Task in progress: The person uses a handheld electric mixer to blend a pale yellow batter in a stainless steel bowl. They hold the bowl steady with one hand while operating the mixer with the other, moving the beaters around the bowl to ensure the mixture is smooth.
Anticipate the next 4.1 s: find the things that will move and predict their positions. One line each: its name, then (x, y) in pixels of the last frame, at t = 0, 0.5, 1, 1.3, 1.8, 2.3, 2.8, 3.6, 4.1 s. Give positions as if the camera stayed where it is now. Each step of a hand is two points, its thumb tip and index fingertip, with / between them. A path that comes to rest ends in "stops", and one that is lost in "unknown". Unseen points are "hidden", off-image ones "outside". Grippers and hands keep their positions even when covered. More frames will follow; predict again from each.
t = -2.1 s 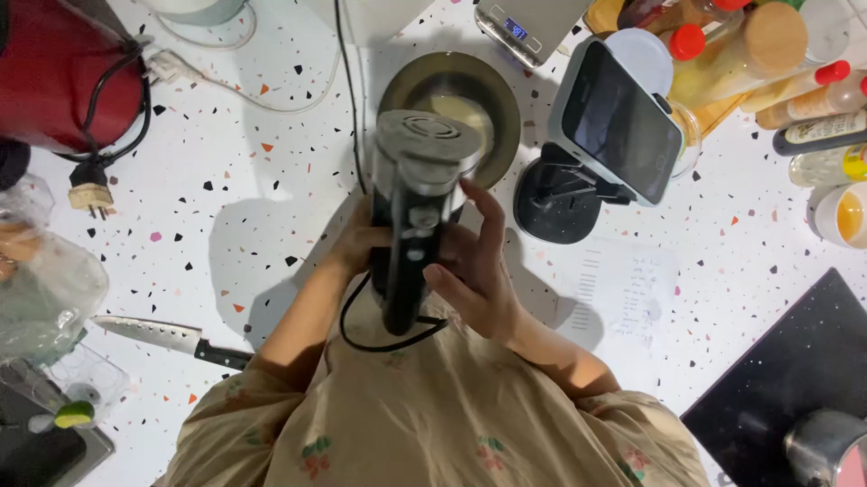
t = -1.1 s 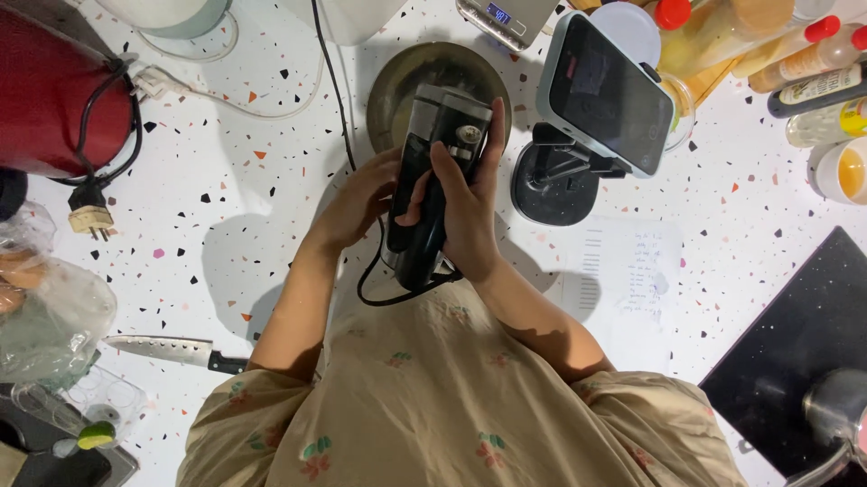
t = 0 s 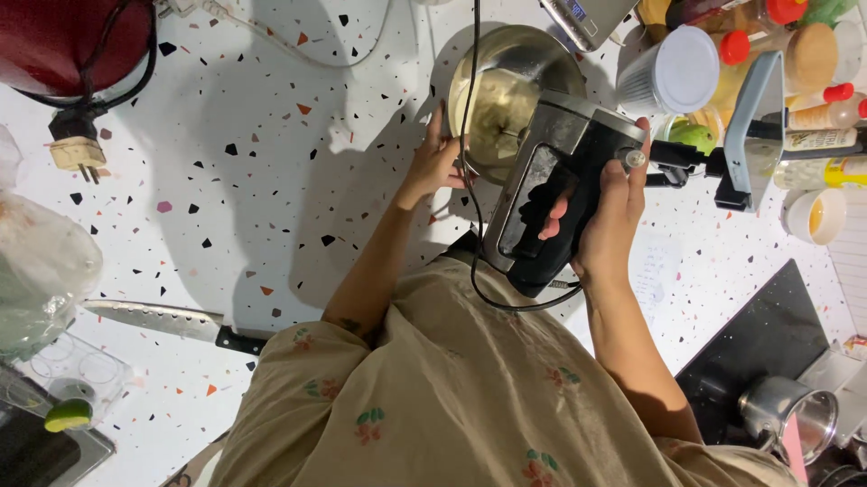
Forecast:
stainless steel bowl of batter: (516, 103) (527, 106) stops
left hand: (461, 137)/(437, 107) (470, 151)/(453, 99) (480, 153)/(458, 96) stops

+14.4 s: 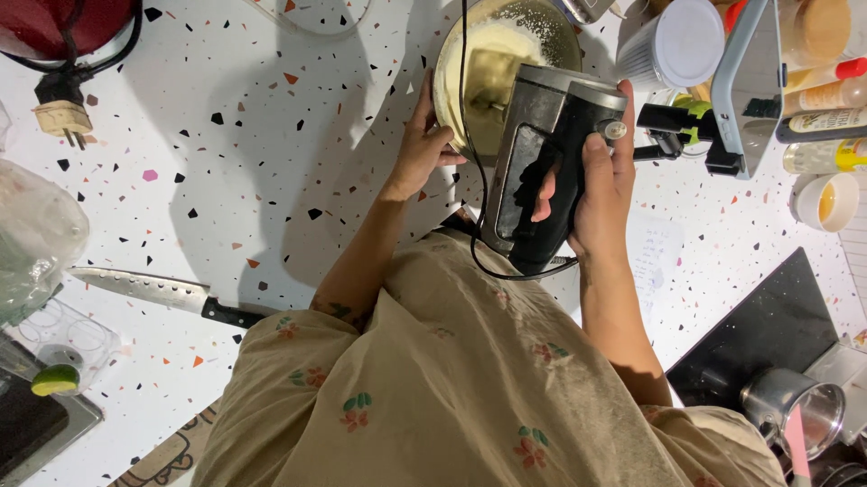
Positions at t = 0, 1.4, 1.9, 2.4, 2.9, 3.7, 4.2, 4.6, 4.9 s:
black and silver electric hand mixer: (549, 164) (548, 162) (547, 164) (549, 163) (551, 163) (552, 165) (546, 161) (547, 157) (553, 140)
right hand: (595, 135)/(632, 86) (598, 132)/(635, 85) (595, 135)/(631, 87) (596, 134)/(632, 85) (597, 134)/(634, 87) (597, 137)/(633, 88) (586, 133)/(624, 80) (585, 126)/(620, 72) (595, 112)/(634, 60)

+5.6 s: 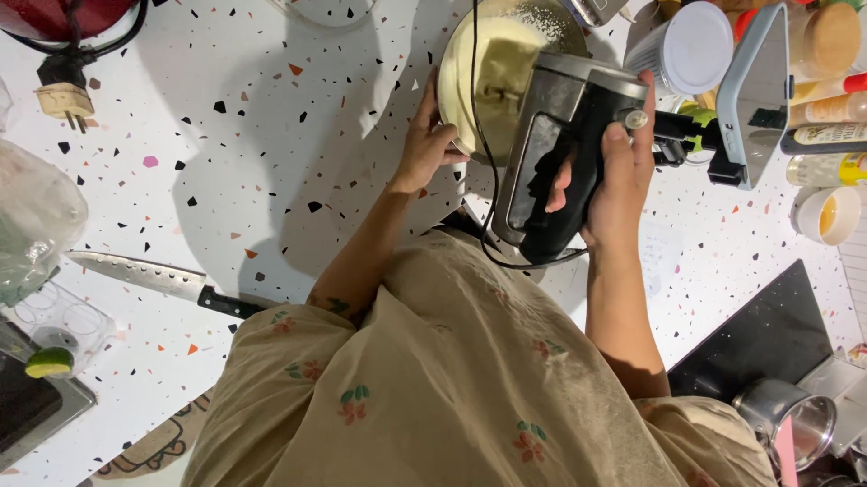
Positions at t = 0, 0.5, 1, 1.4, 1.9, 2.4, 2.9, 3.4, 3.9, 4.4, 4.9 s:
black and silver electric hand mixer: (566, 152) (559, 149) (554, 141) (549, 141) (542, 147) (552, 143) (548, 140) (550, 127) (552, 144) (558, 150) (562, 150)
stainless steel bowl of batter: (512, 73) (515, 68) (505, 65) (502, 65) (504, 66) (504, 71) (501, 67) (506, 64) (503, 63) stops
left hand: (454, 133)/(431, 73) (455, 128)/(433, 66) (449, 107)/(419, 56) (409, 94)/(392, 79) (449, 92)/(428, 75) (452, 133)/(431, 75) (454, 128)/(429, 71) (455, 132)/(433, 72) (454, 130)/(425, 74) (450, 126)/(424, 64) (449, 125)/(420, 62)
right hand: (614, 123)/(653, 75) (607, 121)/(648, 74) (603, 106)/(639, 59) (599, 108)/(635, 63) (587, 116)/(627, 68) (602, 114)/(641, 67) (592, 111)/(635, 59) (600, 102)/(642, 46) (600, 116)/(638, 55) (606, 124)/(645, 64) (612, 123)/(648, 66)

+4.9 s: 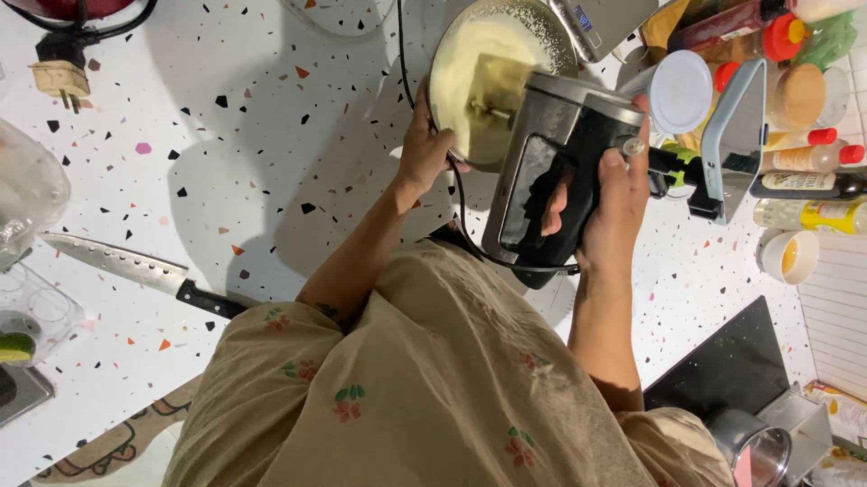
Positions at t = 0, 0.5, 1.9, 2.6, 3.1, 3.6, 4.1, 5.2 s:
right hand: (610, 149)/(644, 100) (624, 137)/(663, 87) (610, 137)/(646, 88) (626, 137)/(663, 89) (613, 145)/(648, 94) (612, 153)/(646, 100) (627, 150)/(654, 95) (629, 142)/(655, 90)

